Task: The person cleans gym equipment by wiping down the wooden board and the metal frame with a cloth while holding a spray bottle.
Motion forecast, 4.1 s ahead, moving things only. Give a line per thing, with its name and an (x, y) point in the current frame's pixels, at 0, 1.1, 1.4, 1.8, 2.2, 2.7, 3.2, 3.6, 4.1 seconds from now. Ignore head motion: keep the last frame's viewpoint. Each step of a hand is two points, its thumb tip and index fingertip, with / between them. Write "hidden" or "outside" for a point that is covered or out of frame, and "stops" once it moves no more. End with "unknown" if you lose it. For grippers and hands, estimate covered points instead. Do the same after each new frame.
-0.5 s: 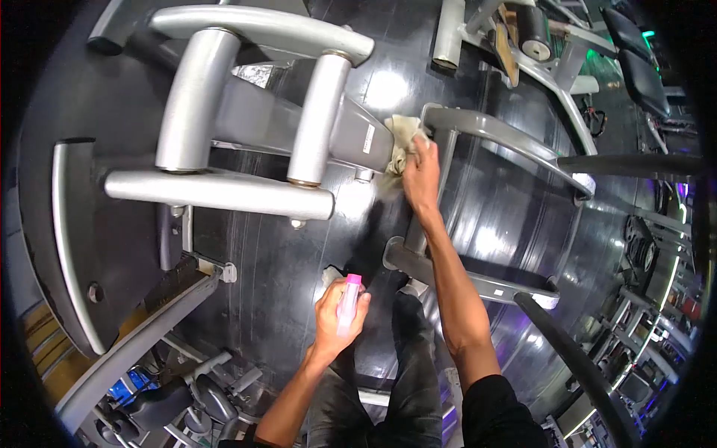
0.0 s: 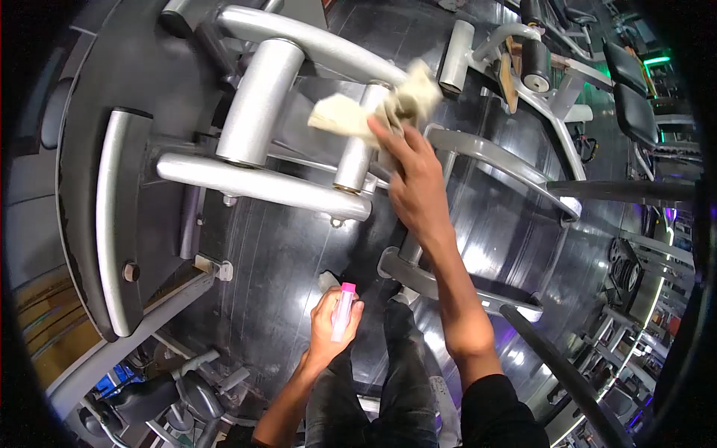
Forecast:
beige cleaning cloth: (387, 110) (409, 102) (315, 45) (355, 60) (286, 51) (252, 156) (294, 78) (212, 134) (332, 197)
spray bottle with pink nozzle: hidden (317, 324) (306, 321) (295, 323) (295, 340) (278, 357) (262, 357) (257, 356) (270, 354)
right hand: (397, 167)/(375, 130) (425, 80)/(414, 54) (306, 24)/(321, 21) (340, 32)/(353, 37) (295, 80)/(297, 63) (283, 198)/(255, 178) (218, 128)/(237, 115) (216, 143)/(227, 131) (366, 220)/(339, 194)

